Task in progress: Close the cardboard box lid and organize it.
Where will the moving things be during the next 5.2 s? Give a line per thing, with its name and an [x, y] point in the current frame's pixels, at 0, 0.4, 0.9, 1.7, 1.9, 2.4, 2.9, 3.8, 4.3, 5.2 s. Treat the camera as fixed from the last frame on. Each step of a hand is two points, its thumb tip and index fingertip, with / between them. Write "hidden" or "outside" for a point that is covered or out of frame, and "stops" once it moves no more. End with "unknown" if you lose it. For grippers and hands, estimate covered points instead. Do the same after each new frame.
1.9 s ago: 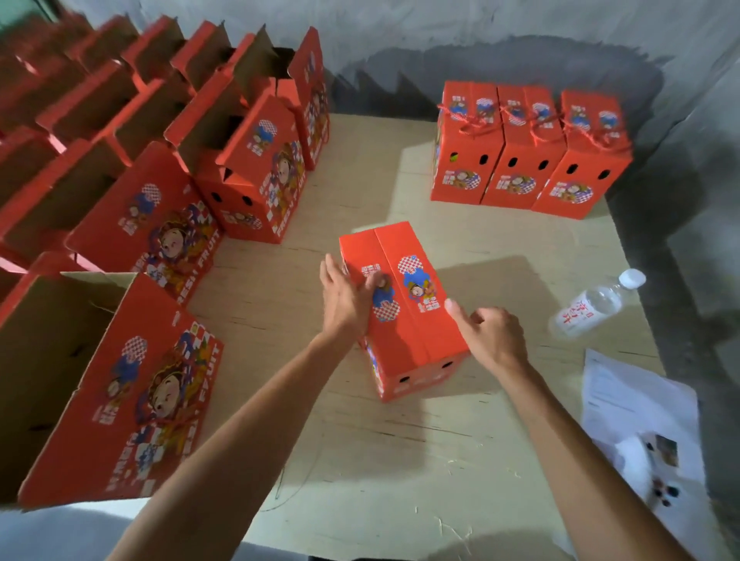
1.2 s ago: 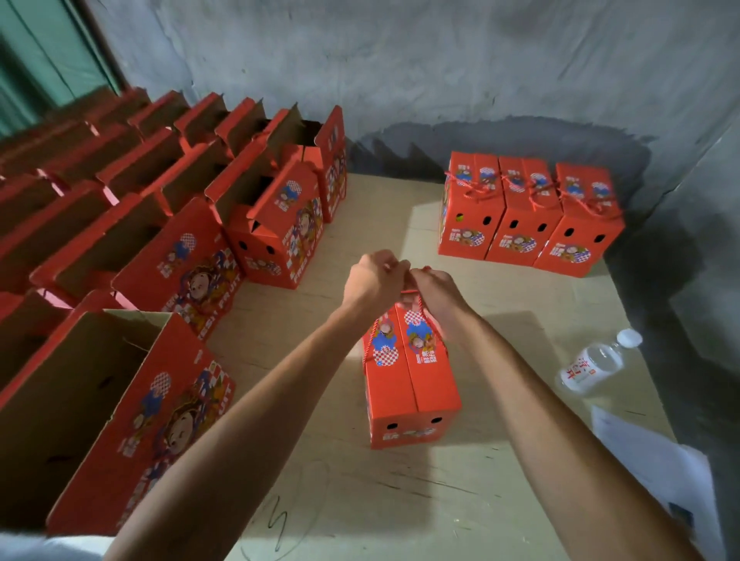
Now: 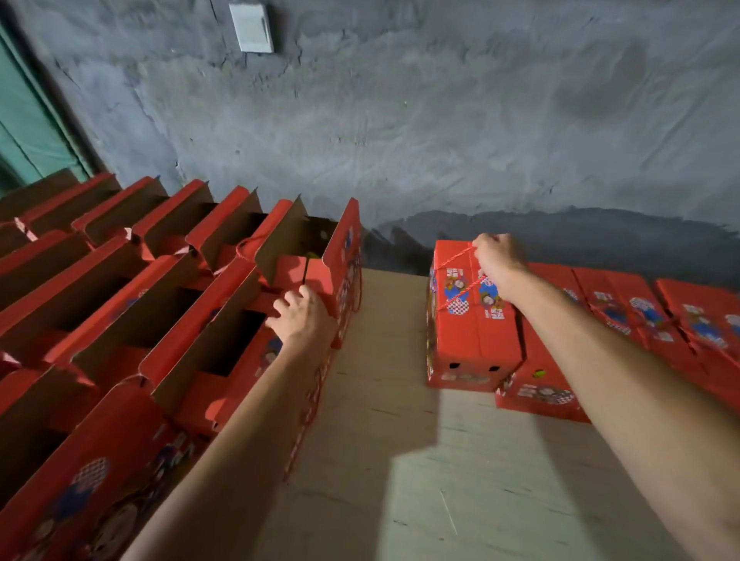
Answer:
red cardboard fruit box: [254, 370] [256, 368] [341, 468] outside outside outside outside outside outside outside
left hand: [328, 315]/[302, 293] [308, 310]/[293, 314] [418, 441]/[412, 425] outside outside outside outside outside outside outside
right hand: [479, 242]/[474, 254] [478, 268]/[489, 284] [454, 391]/[471, 419] outside outside outside outside outside outside outside

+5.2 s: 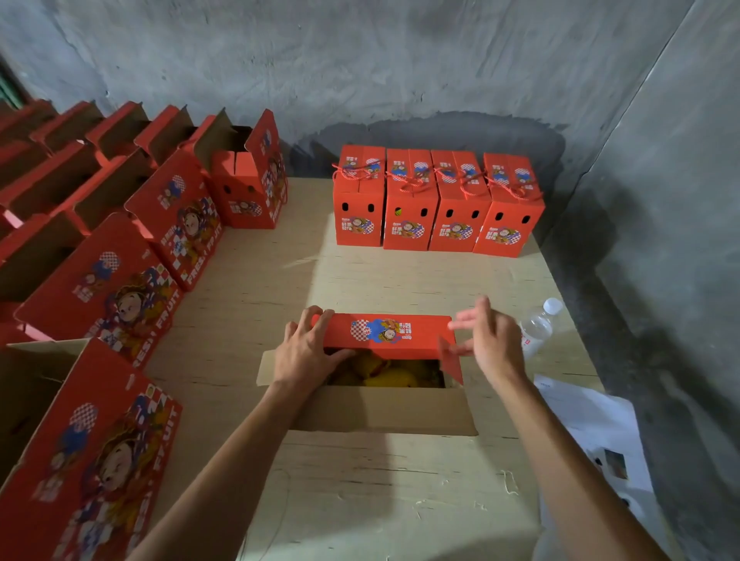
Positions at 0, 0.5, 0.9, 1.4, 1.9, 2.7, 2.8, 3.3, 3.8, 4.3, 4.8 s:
red cardboard fruit box: [379, 370] [379, 376] [380, 377] [381, 373] [383, 374] [379, 365] [379, 367] [378, 367] [376, 367] [373, 384] [364, 381]
left hand: [356, 351]/[330, 311] [342, 346]/[305, 311] [339, 347]/[337, 362] [334, 379]/[312, 354] [349, 364]/[321, 350] [372, 355]/[364, 336] [377, 353]/[367, 339] [376, 343]/[360, 349] [378, 339]/[370, 310] [371, 351]/[351, 352] [348, 335]/[343, 350]
right hand: [478, 298]/[459, 324] [428, 348]/[423, 324] [429, 348]/[422, 326] [446, 377]/[438, 368] [471, 383]/[438, 366] [434, 355]/[445, 334] [425, 351]/[437, 340] [429, 331]/[434, 342] [411, 325]/[427, 319] [414, 343]/[431, 367] [398, 349]/[408, 371]

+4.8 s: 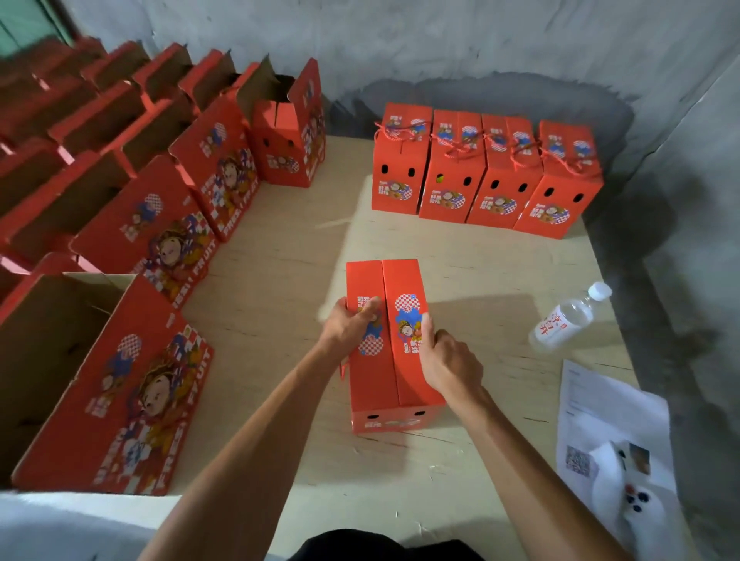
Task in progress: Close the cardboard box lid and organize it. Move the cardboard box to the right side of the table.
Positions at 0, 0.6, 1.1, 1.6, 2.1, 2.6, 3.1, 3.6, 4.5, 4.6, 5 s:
red cardboard fruit box: [391, 345] [390, 344] [392, 344] [392, 348] [394, 354] [343, 342] [294, 317] [353, 299] [364, 208] [353, 196] [344, 153]
red cardboard fruit box: [102, 384] [102, 384] [102, 384] [102, 384] [102, 384] [102, 384] [96, 385] [236, 318] [285, 324] stops
left hand: [380, 297]/[373, 313] [348, 295]/[351, 311] [349, 298]/[348, 325] [390, 292]/[385, 314] [380, 273]/[394, 263] [216, 260]/[195, 245] [158, 310]/[175, 296] [261, 309]/[278, 313] [385, 214]/[360, 168] [375, 199]/[349, 155] [350, 154]/[327, 121]
right hand: [429, 317]/[435, 341] [402, 320]/[424, 322] [423, 326]/[404, 346] [432, 362]/[433, 363] [389, 276]/[379, 278] [314, 234]/[311, 214] [271, 223]/[272, 200] [342, 209]/[343, 187] [351, 111]/[348, 85] [344, 102]/[341, 77] [342, 77]/[340, 57]

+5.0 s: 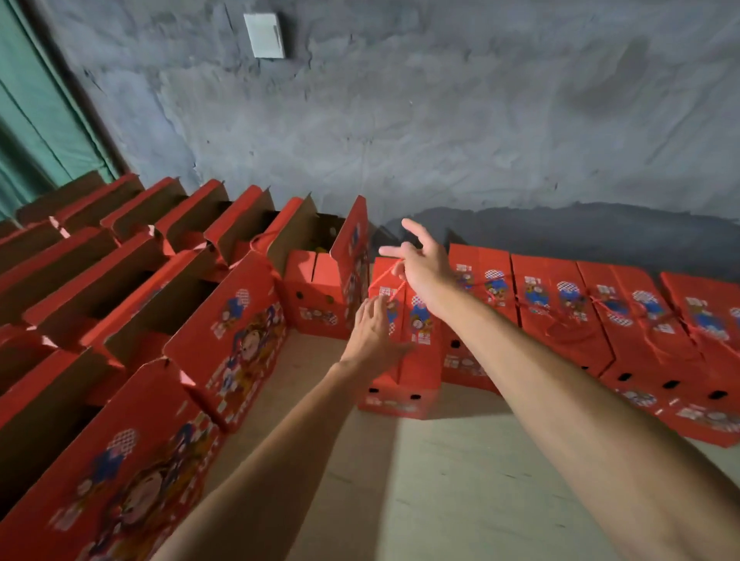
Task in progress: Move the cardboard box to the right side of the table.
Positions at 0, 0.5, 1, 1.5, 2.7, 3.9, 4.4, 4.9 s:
red cardboard fruit box: [402, 338] [414, 311] [406, 295] [404, 333] stops
left hand: [412, 343]/[380, 293] [424, 281]/[393, 265] [422, 314]/[426, 296] outside outside outside outside outside
right hand: [407, 250]/[403, 223] [405, 226]/[413, 213] [424, 293]/[429, 282] outside outside outside outside outside

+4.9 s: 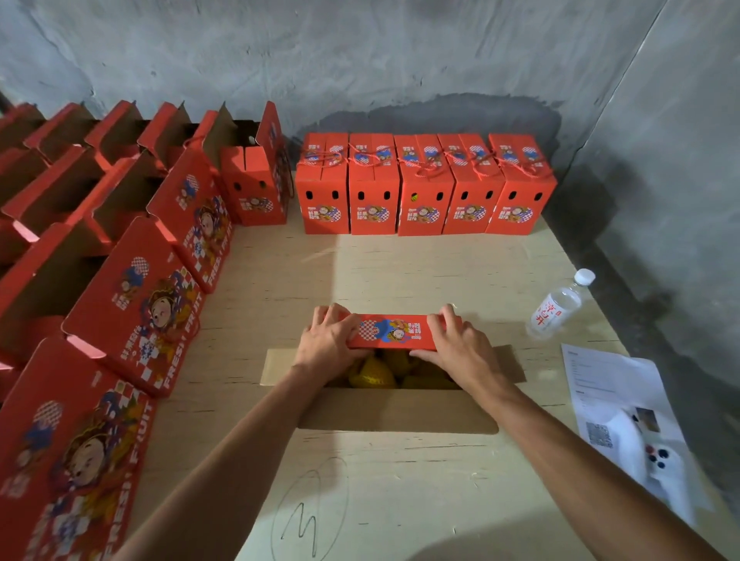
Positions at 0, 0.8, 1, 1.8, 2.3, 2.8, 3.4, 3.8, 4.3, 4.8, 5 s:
left hand: [373, 351]/[357, 320] [373, 352]/[360, 323] [375, 359]/[355, 324] [347, 356]/[346, 349] [345, 361]/[352, 356] [360, 351]/[358, 325] [360, 347]/[345, 306] [341, 355]/[339, 327] [327, 398]/[329, 346] [381, 351]/[368, 335] [379, 355]/[368, 339]
right hand: [415, 356]/[441, 324] [413, 341]/[417, 313] [411, 346]/[418, 312] [412, 347]/[418, 314] [426, 344]/[420, 316] [403, 356]/[419, 316] [402, 356]/[420, 317] [457, 367]/[452, 361] [451, 403]/[450, 365] [413, 350]/[427, 342] [414, 352]/[426, 345]

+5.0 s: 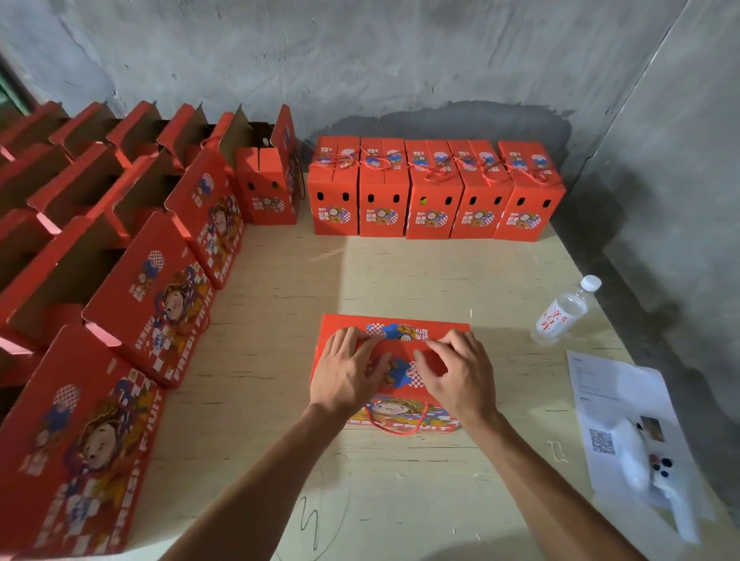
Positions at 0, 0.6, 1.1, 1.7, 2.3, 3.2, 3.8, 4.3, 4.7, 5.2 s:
red cardboard fruit box: [393, 372] [394, 370] [396, 369] [396, 371] [396, 371] [399, 370] [394, 372] [396, 370] [394, 372] [339, 381]
left hand: [385, 352]/[375, 337] [379, 345]/[375, 349] [387, 326]/[380, 332] [395, 321]/[375, 323] [392, 317]/[379, 315] [373, 332]/[363, 341] [362, 332]/[347, 349] [353, 335]/[344, 350] [358, 318]/[340, 336] [342, 325]/[314, 305]
right hand: [420, 351]/[432, 344] [421, 343]/[431, 349] [412, 332]/[419, 340] [412, 333]/[406, 316] [401, 327]/[399, 316] [402, 338]/[409, 350] [450, 339]/[461, 356] [445, 331]/[463, 321] [424, 338]/[456, 335] [358, 381]/[384, 401]

